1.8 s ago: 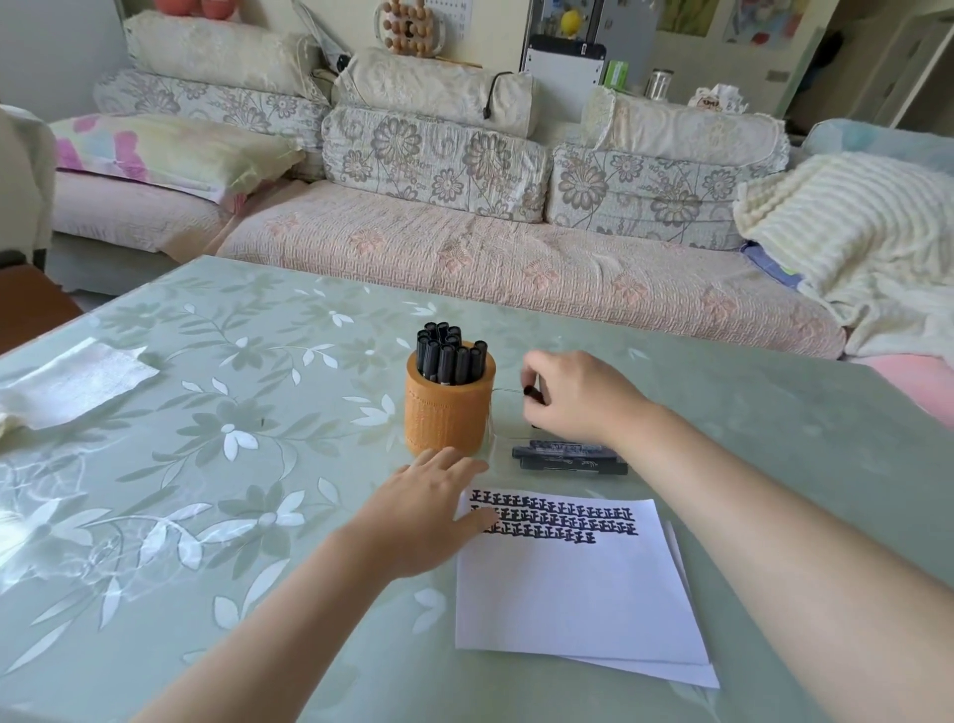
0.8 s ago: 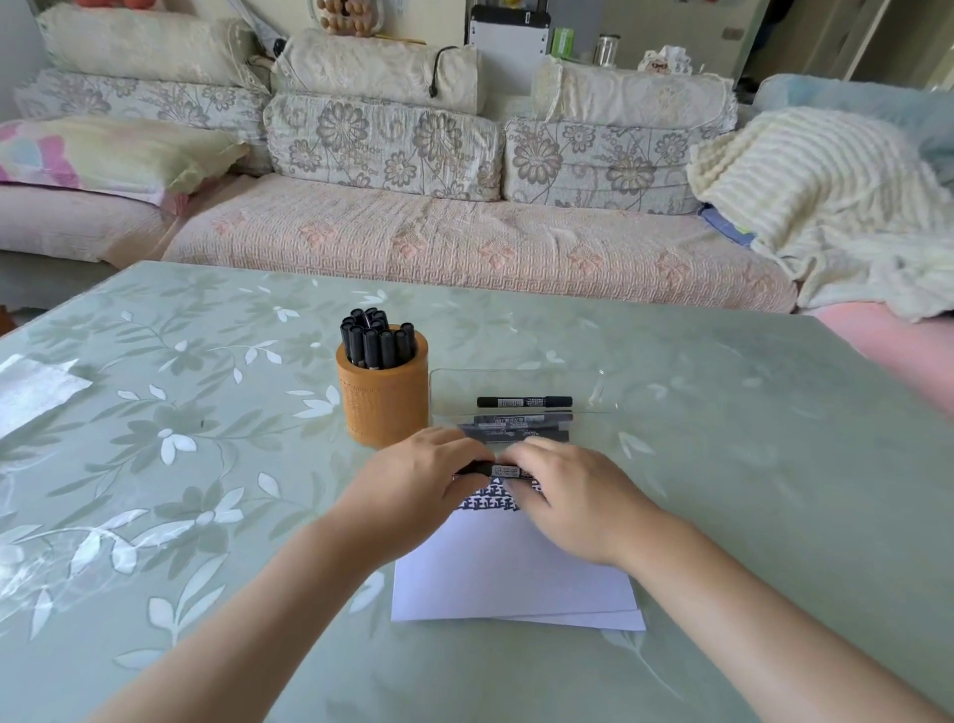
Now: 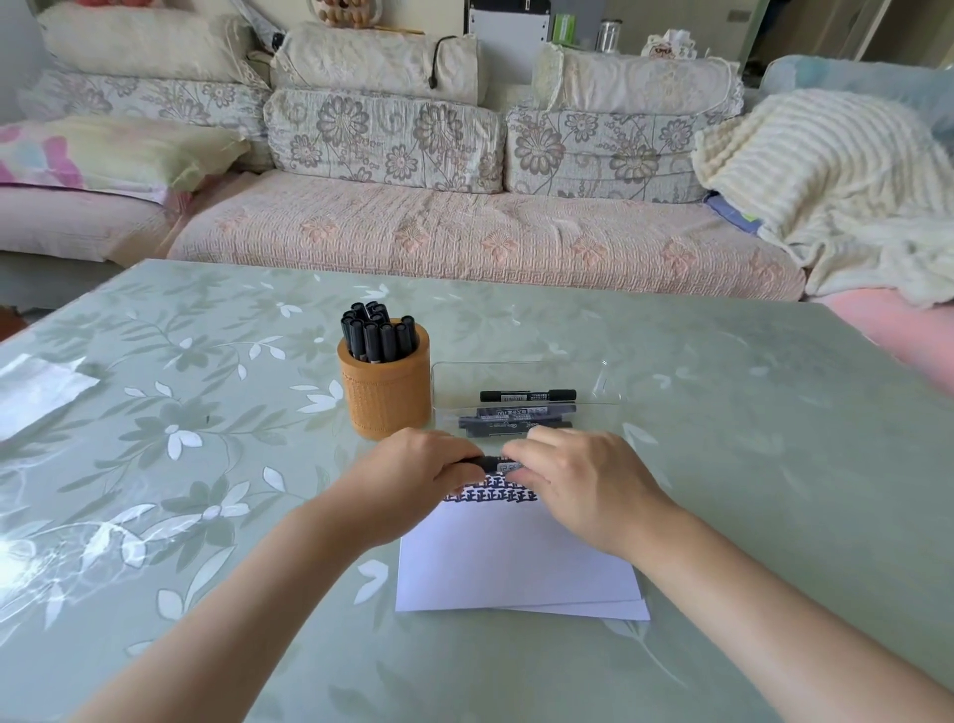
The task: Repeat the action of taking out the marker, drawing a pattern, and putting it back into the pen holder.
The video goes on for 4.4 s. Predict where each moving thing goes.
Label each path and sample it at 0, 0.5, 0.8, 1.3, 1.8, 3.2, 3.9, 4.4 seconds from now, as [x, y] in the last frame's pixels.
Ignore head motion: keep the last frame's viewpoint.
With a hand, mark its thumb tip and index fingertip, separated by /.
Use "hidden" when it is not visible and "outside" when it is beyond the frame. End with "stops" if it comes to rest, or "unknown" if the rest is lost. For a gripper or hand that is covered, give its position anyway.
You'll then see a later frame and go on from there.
black marker: [499, 465] [528, 465] [535, 451] [582, 465] [601, 473] [589, 494] [587, 495] [577, 468]
black marker cap: hidden [409, 454] [383, 460] [379, 467] [375, 474] stops
left hand: [478, 464]/[469, 480] [414, 452]/[421, 457] [387, 456]/[386, 449] [468, 497]/[474, 481] [505, 562]/[514, 536] [509, 558]/[512, 523] [509, 560]/[513, 521] [482, 515]/[491, 492]
right hand: [513, 472]/[515, 467] [527, 467]/[525, 471] [542, 452]/[511, 414] [549, 473]/[538, 448] [556, 477]/[567, 482] [545, 496]/[571, 499] [543, 497]/[568, 501] [541, 468]/[532, 461]

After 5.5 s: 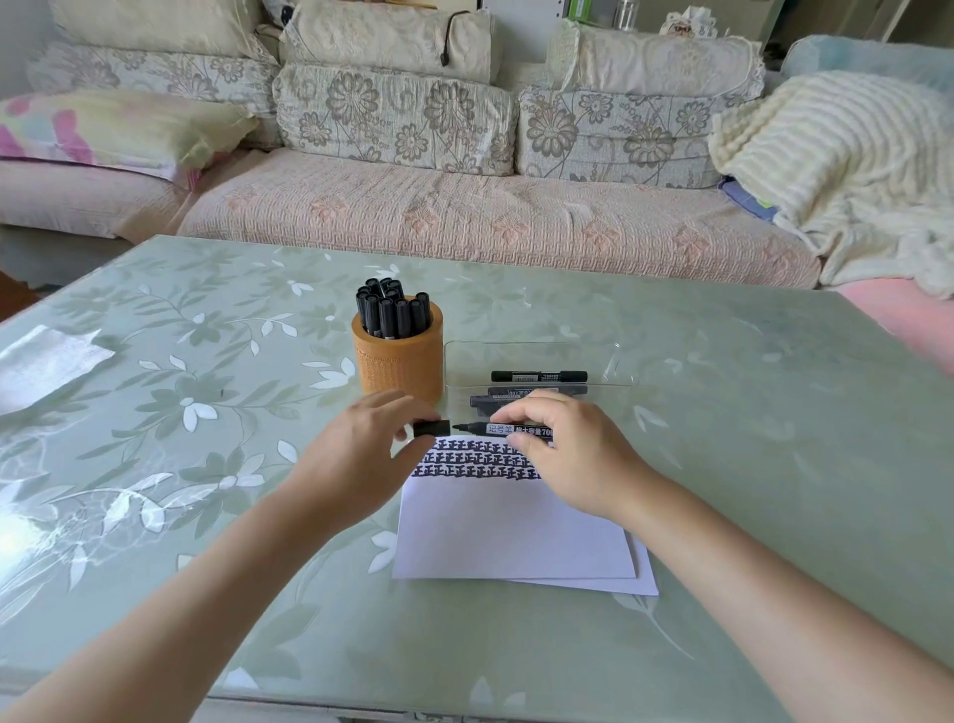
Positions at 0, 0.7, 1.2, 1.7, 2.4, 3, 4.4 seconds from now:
black marker: [507, 429] [489, 446] [499, 402] [447, 262] [419, 295] hidden hidden
black marker: [540, 376] [540, 376] [540, 376] [540, 376] [540, 376] [531, 379] [551, 411]
left hand: [428, 434]/[441, 425] [452, 437]/[459, 447] [450, 356]/[456, 344] [412, 333]/[362, 270] [405, 308]/[416, 263] [413, 308]/[416, 267] [517, 427]/[530, 414]
right hand: [511, 433]/[494, 421] [483, 449]/[474, 438] [505, 409]/[493, 396] [459, 250]/[457, 245] [415, 286]/[441, 324] [554, 369]/[530, 366] [562, 420]/[560, 408]

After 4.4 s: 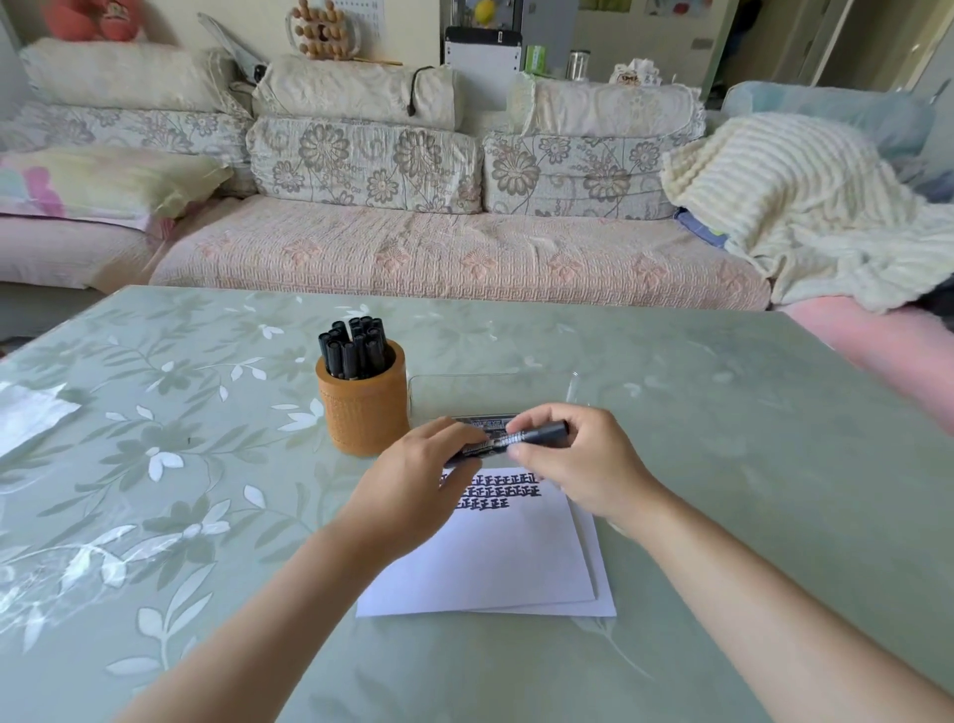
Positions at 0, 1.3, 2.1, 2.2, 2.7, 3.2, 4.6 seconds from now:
black marker: [510, 441] [495, 462] [513, 454] [517, 455] [540, 485] [574, 483] [571, 497]
left hand: [473, 459]/[486, 445] [473, 465]/[470, 477] [356, 460]/[355, 455] [355, 469]/[353, 466] [435, 505]/[443, 492] [483, 564]/[493, 537] [481, 562]/[491, 532]
right hand: [515, 449]/[512, 438] [511, 465]/[511, 462] [516, 456]/[495, 421] [518, 459]/[488, 427] [518, 490]/[509, 463] [529, 486]/[544, 492] [531, 499]/[555, 501]

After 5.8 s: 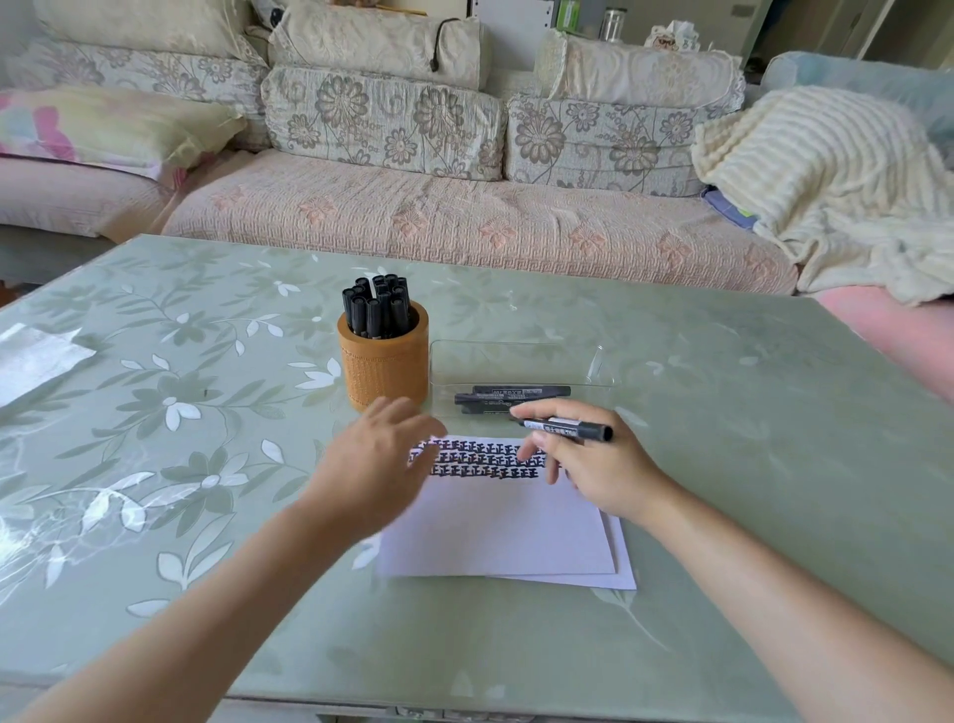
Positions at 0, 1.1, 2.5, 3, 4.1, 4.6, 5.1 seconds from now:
black marker: [566, 428] [497, 436] [461, 382] [408, 272] hidden hidden hidden
black marker: hidden hidden hidden hidden hidden [484, 346] [503, 438]
left hand: [437, 444]/[443, 437] [431, 438]/[443, 435] [356, 352]/[361, 350] [386, 352]/[341, 306] [433, 483]/[422, 417] [433, 482]/[425, 415] [475, 441]/[483, 416]
right hand: [541, 432]/[518, 413] [502, 440]/[485, 431] [469, 383]/[453, 380] [408, 271]/[408, 272] [506, 384]/[498, 380] [489, 344]/[486, 343] [528, 449]/[494, 429]

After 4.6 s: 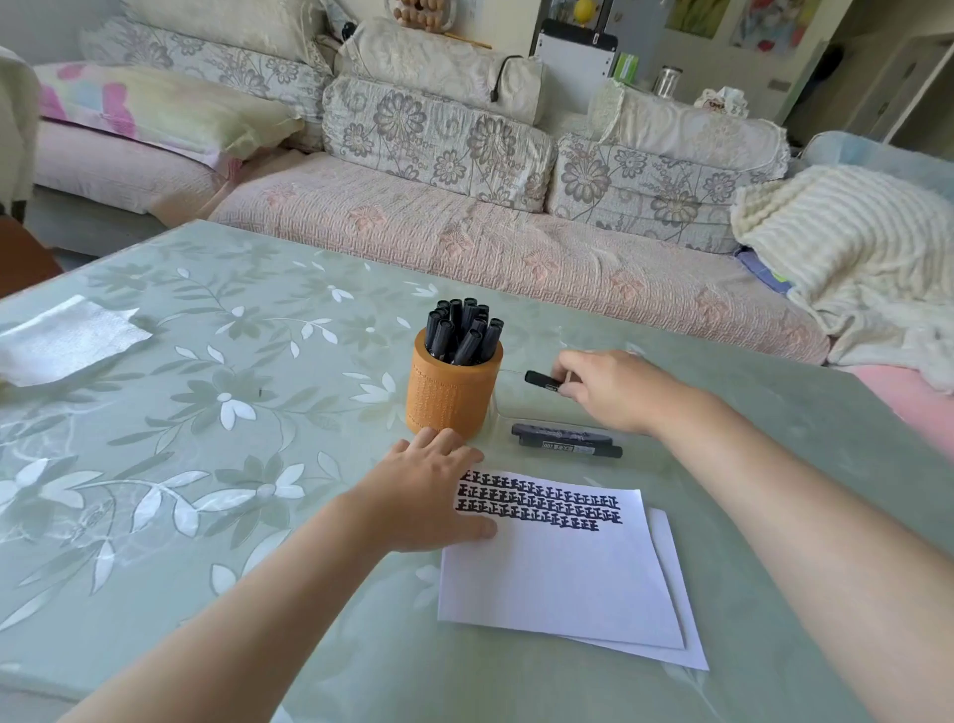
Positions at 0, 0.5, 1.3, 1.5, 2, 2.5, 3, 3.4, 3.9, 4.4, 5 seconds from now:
black marker: [555, 385] [580, 486] [607, 460] [602, 486] [589, 480] [583, 478] [615, 468] [623, 481] [677, 510] [675, 527] [669, 529]
black marker cap: hidden hidden hidden hidden hidden [554, 471] [434, 457] [440, 459] [448, 461] stops
left hand: [499, 522]/[488, 448] [554, 487]/[562, 460] [572, 456]/[577, 435] [584, 486]/[589, 467] [572, 476]/[558, 495] [531, 465]/[518, 484] [430, 452]/[435, 447] [512, 473]/[513, 467] [593, 594]/[601, 557] stops
right hand: [561, 383]/[556, 382] [602, 501]/[568, 475] [613, 462]/[596, 468] [593, 488]/[604, 512] [603, 494]/[596, 478] [589, 489]/[575, 472] [621, 470]/[595, 422] [647, 476]/[602, 448] [630, 507]/[630, 496] [627, 525]/[649, 530] [625, 528]/[649, 535]

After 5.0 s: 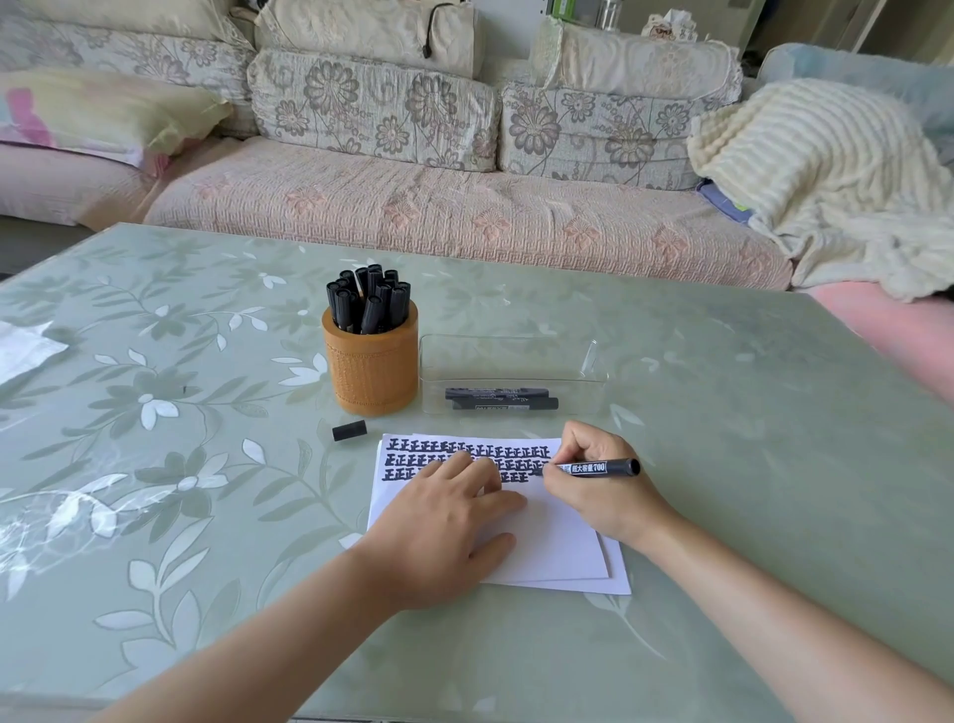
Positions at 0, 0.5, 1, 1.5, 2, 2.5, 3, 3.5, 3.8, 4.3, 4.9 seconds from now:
black marker: [592, 468] [596, 466] [596, 468] [575, 427] [501, 446] [503, 406] [494, 427] [476, 443] [456, 443] [475, 348] [407, 275]
black marker cap: [349, 429] [349, 429] [349, 429] [349, 429] [348, 431] [392, 407] [420, 422] hidden hidden hidden hidden
left hand: [514, 533]/[521, 501] [513, 533]/[522, 502] [514, 536]/[523, 502] [439, 446]/[445, 437] [349, 428]/[359, 424] [393, 414]/[406, 405] [422, 427]/[436, 418] [427, 434]/[441, 441] [425, 433]/[436, 440] [344, 307]/[345, 277] [388, 322]/[356, 262]
right hand: [551, 473]/[573, 476] [552, 473]/[573, 475] [556, 478]/[574, 476] [551, 423]/[523, 404] [502, 433]/[488, 450] [523, 410]/[488, 389] [494, 430]/[477, 417] [469, 448]/[462, 432] [458, 441]/[451, 439] [475, 353]/[461, 352] [404, 271]/[405, 267]

